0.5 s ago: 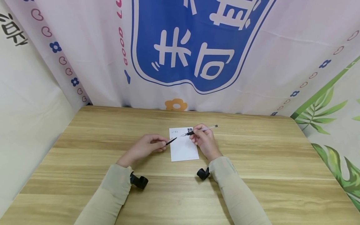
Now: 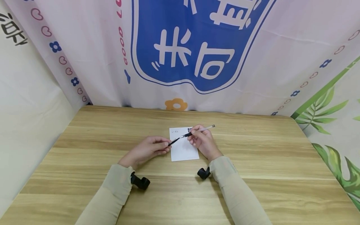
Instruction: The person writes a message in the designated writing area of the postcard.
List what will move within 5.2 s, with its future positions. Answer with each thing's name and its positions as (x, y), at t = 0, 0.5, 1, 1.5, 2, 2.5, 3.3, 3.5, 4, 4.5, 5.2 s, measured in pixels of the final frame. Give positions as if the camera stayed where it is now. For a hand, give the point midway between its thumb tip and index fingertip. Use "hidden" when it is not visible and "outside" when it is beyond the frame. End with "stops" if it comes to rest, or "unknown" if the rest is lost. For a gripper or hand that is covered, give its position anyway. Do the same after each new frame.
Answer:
clear pen with black grip: (197, 131) (195, 133) (194, 134) (193, 134) (193, 134) (194, 134) (195, 133) (195, 133) (194, 132) (190, 134) (187, 142)
pen cap with black clip: (174, 142) (175, 142) (177, 143) (177, 142) (178, 141) (178, 140) (180, 139) (181, 139) (179, 136) (172, 133) (170, 133)
left hand: (165, 144) (166, 145) (168, 145) (168, 144) (168, 143) (168, 143) (170, 142) (171, 142) (169, 138) (162, 133) (160, 130)
right hand: (187, 132) (185, 134) (182, 135) (182, 134) (183, 135) (184, 134) (185, 133) (185, 134) (184, 132) (180, 134) (177, 136)

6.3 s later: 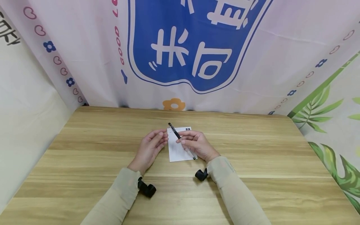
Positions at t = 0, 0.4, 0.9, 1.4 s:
clear pen with black grip: (184, 143) (189, 137) (196, 136) (200, 138)
pen cap with black clip: (172, 127) (182, 121) (189, 121) (193, 125)
right hand: (175, 138) (181, 131) (188, 130) (192, 132)

